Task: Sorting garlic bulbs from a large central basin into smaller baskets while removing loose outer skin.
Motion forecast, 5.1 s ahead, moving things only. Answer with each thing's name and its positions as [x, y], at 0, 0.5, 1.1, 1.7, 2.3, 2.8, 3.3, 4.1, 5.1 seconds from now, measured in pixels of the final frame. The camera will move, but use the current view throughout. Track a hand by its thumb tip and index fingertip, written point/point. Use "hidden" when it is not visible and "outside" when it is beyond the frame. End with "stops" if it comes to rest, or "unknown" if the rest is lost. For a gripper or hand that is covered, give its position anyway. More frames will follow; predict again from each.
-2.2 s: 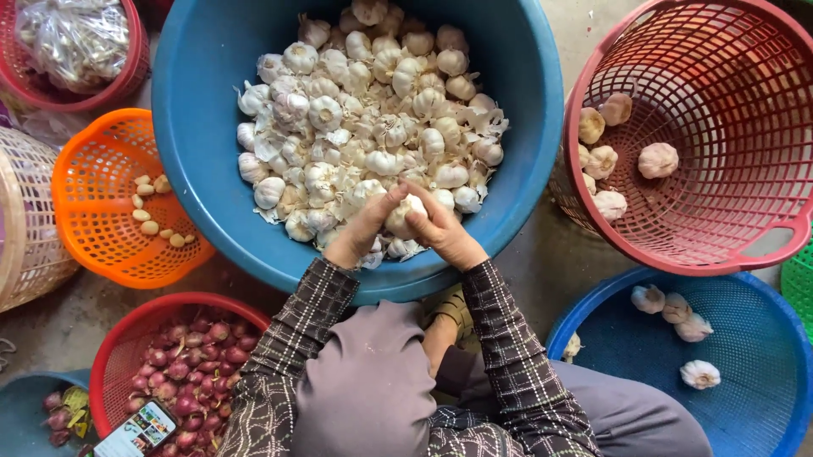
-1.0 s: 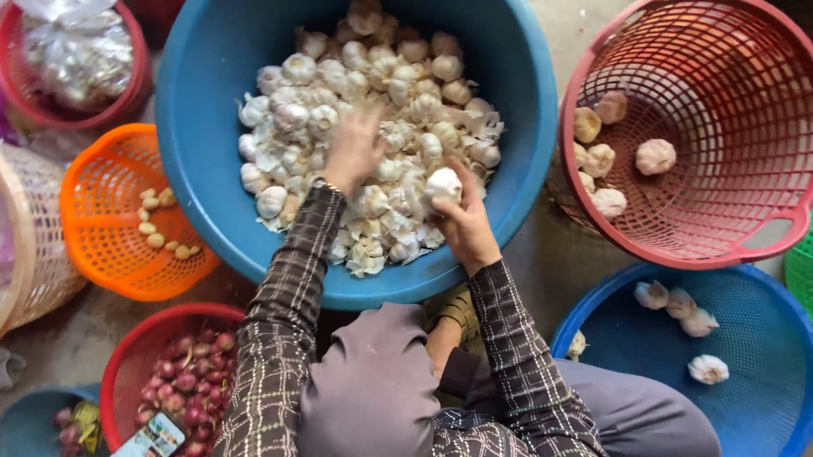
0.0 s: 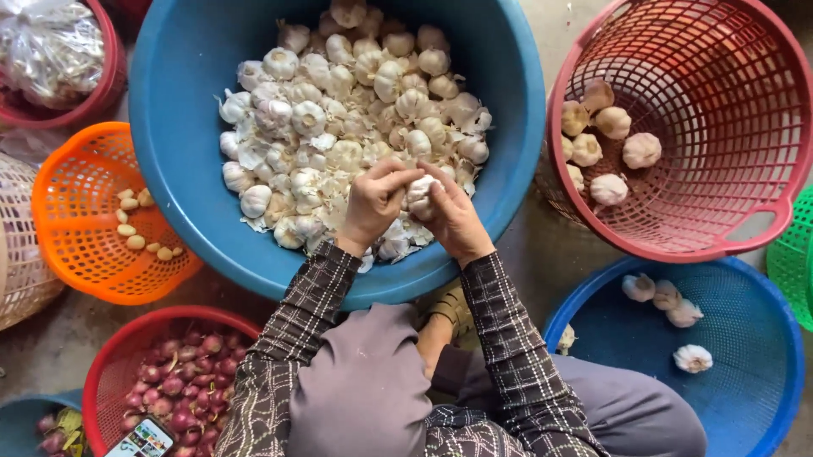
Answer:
white garlic bulb: [422, 194] [420, 195] [583, 157] [652, 190] stops
white garlic bulb: hidden [322, 127] [398, 163] [426, 185] [418, 224] [424, 220] [521, 213] [427, 214] [438, 220]
white garlic bulb: hidden hidden [313, 123] [319, 119] [397, 185] [403, 186] [454, 158] hidden [618, 86]
white garlic bulb: hidden hidden hidden hidden hidden hidden hidden [470, 105] [423, 180]
left hand: [401, 180]/[424, 170] [330, 142]/[311, 109] [400, 144]/[411, 156] [334, 120]/[313, 95] [381, 153]/[417, 152] [390, 165]/[416, 165] [322, 102]/[327, 87] [457, 112]/[463, 81] [420, 210]/[420, 143]
right hand: [438, 183]/[426, 160] [421, 204]/[424, 167] [605, 170]/[558, 150] [440, 174]/[426, 176] [405, 200]/[407, 174] [423, 179]/[409, 186] [555, 183]/[525, 151] [424, 190]/[413, 182] [449, 175]/[436, 162]

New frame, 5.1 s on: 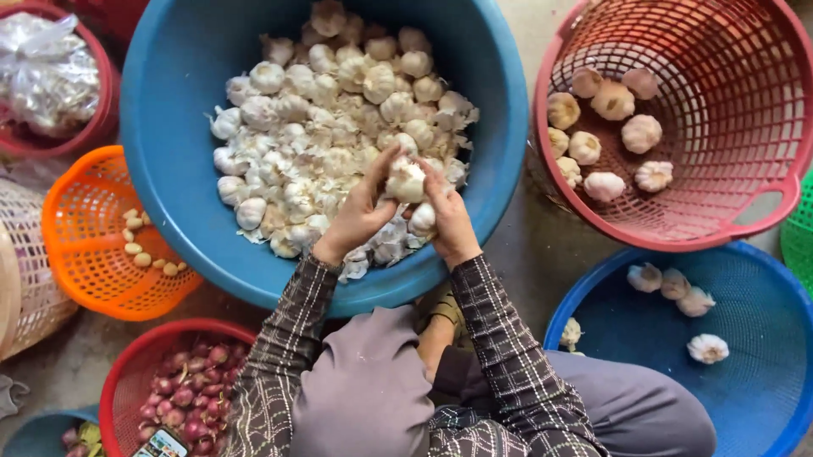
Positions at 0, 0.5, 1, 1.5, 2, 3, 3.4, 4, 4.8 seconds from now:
white garlic bulb: [423, 218] [401, 231] [402, 236] [403, 242] [404, 247] [549, 307] [607, 331] stops
white garlic bulb: [405, 180] [398, 186] [375, 219] [366, 204] [413, 203] hidden hidden hidden hidden
pinkish white garlic bulb: hidden hidden hidden hidden hidden [290, 111] [347, 171] [369, 181] [376, 193]
left hand: [403, 210]/[398, 143] [400, 203]/[390, 171] [374, 185]/[394, 198] [354, 175]/[390, 180] [375, 164]/[383, 163] [284, 117]/[282, 109] [337, 177]/[343, 155] [312, 141]/[301, 110] [369, 208]/[365, 184]
right hand: [431, 173]/[419, 161] [392, 190]/[391, 187] [365, 236]/[384, 237] [383, 211]/[392, 230] [394, 221]/[408, 181] [379, 193]/[369, 189] [391, 170]/[370, 183] [381, 185]/[380, 165] [394, 184]/[382, 175]

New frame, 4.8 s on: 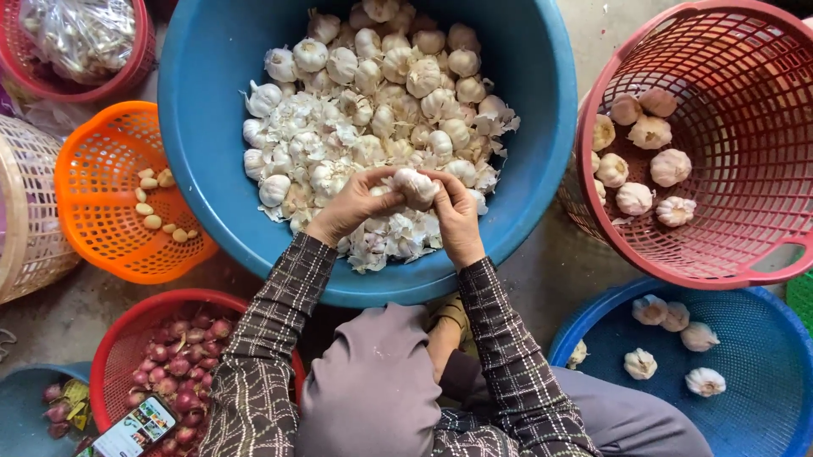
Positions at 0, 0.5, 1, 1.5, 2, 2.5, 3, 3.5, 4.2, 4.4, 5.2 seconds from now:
pinkish white garlic bulb: [415, 187] [408, 175] [405, 180] [396, 192] [396, 212] [449, 196] [424, 235] [431, 236] [437, 227] [439, 227] hidden
white garlic bulb: hidden hidden hidden hidden hidden [398, 200] [412, 203] [410, 193] [417, 192] [420, 194] [417, 210]
left hand: [406, 200]/[404, 175] [416, 196]/[402, 162] [407, 190]/[402, 164] [397, 205]/[398, 177] [391, 225]/[395, 195] [389, 168]/[410, 172] [384, 164]/[386, 134] [414, 191]/[421, 173] [426, 198]/[424, 162] [412, 196]/[427, 165] [417, 229]/[429, 178]
right hand: [435, 180]/[424, 169] [415, 188]/[429, 181] [420, 189]/[427, 166] [407, 204]/[413, 188] [419, 204]/[417, 212] [464, 174]/[444, 177] [411, 207]/[412, 182] [426, 198]/[416, 193] [441, 190]/[431, 185] [449, 189]/[438, 193] [437, 194]/[434, 198]

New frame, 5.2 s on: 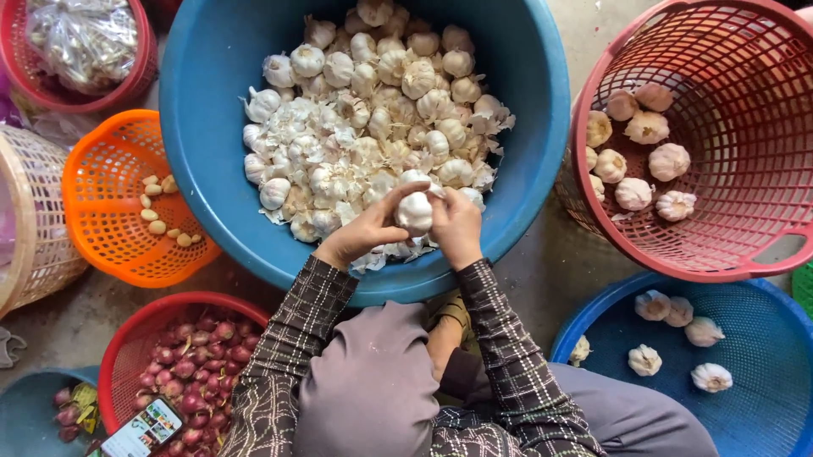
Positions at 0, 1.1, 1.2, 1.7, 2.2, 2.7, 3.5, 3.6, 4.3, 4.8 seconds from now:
pinkish white garlic bulb: hidden [427, 228] [424, 230] [473, 225] [517, 232] [534, 249] outside outside [614, 276] [714, 390]
white garlic bulb: [414, 212] [723, 134] [685, 115] stops
split garlic bulb: hidden [365, 129] [363, 131] [449, 184] [478, 192] [480, 200] outside hidden hidden hidden
white garlic bulb: hidden hidden hidden hidden [441, 141] [419, 156] [445, 177] [447, 179] [442, 191] [459, 204]
white garlic bulb: hidden hidden hidden hidden hidden [395, 189] [421, 217] [423, 219] [426, 227] [432, 237]
left hand: [413, 230]/[424, 180] [361, 142]/[369, 118] [371, 143]/[371, 124] [430, 112]/[431, 67] [445, 154]/[435, 133] [404, 162]/[418, 153] [432, 181]/[450, 176] [433, 187]/[450, 171] [432, 192]/[444, 169] [441, 191]/[462, 180]
right hand: [432, 195]/[430, 199] [414, 195]/[432, 161] [413, 192]/[425, 165] [471, 177]/[445, 163] [504, 194]/[491, 161] [511, 205]/[498, 176] outside outside [619, 238]/[596, 249] [476, 245]/[501, 193]

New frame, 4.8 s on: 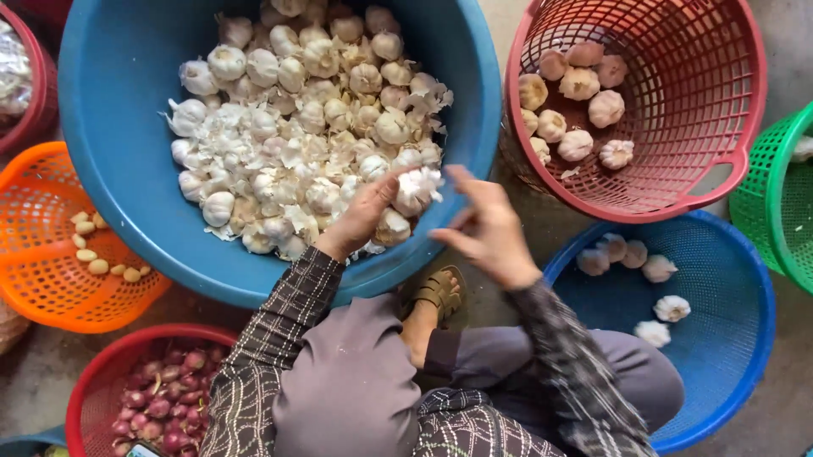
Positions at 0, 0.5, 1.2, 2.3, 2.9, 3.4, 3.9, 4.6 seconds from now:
white garlic bulb: [414, 190] [405, 187] [405, 197] hidden [498, 265] [683, 284] [687, 298] [575, 298]
white garlic bulb: [391, 227] [384, 232] [391, 230] [379, 177] [488, 207] [720, 244] hidden hidden
white garlic bulb: hidden hidden hidden hidden [375, 199] [413, 184] [414, 187] [351, 172]
white garlic bulb: hidden hidden hidden hidden hidden [369, 217] [390, 214] [376, 206]
left hand: [394, 179]/[415, 166] [408, 196]/[410, 164] [415, 205]/[405, 171] [327, 155]/[355, 122] [381, 197]/[366, 177] [380, 161]/[392, 158] [401, 169]/[420, 147] [372, 147]/[386, 144]
right hand: [435, 230]/[453, 174] [430, 159]/[427, 171] [453, 149]/[446, 154] [374, 185]/[378, 160] [516, 200]/[461, 195] [747, 253]/[702, 219] [681, 300]/[705, 291] [403, 161]/[383, 167]

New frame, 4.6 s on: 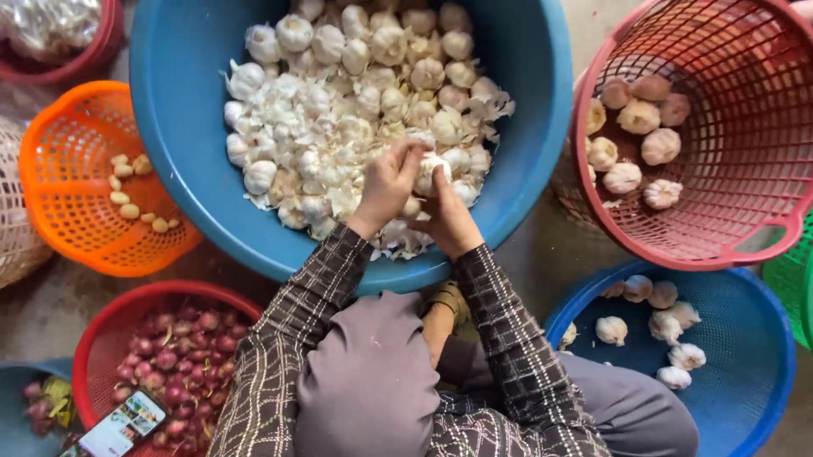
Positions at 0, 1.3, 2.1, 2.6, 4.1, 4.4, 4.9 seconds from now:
white garlic bulb: [429, 173] [677, 379] stops
white garlic bulb: [410, 207] [610, 357] stops
white garlic bulb: hidden hidden [427, 164] [416, 157] [424, 180] [420, 188] [417, 198]
left hand: [415, 149]/[428, 147] [386, 181]/[380, 162] [369, 121]/[394, 141] [392, 147]/[392, 188] [410, 229]/[408, 203] [399, 166]/[399, 165] [368, 137]/[388, 142]
right hand: [442, 166]/[418, 169] [495, 237]/[503, 204] [448, 137]/[408, 150] [419, 157]/[412, 186] [442, 149]/[438, 156] [433, 148]/[426, 150] [414, 165]/[418, 144]

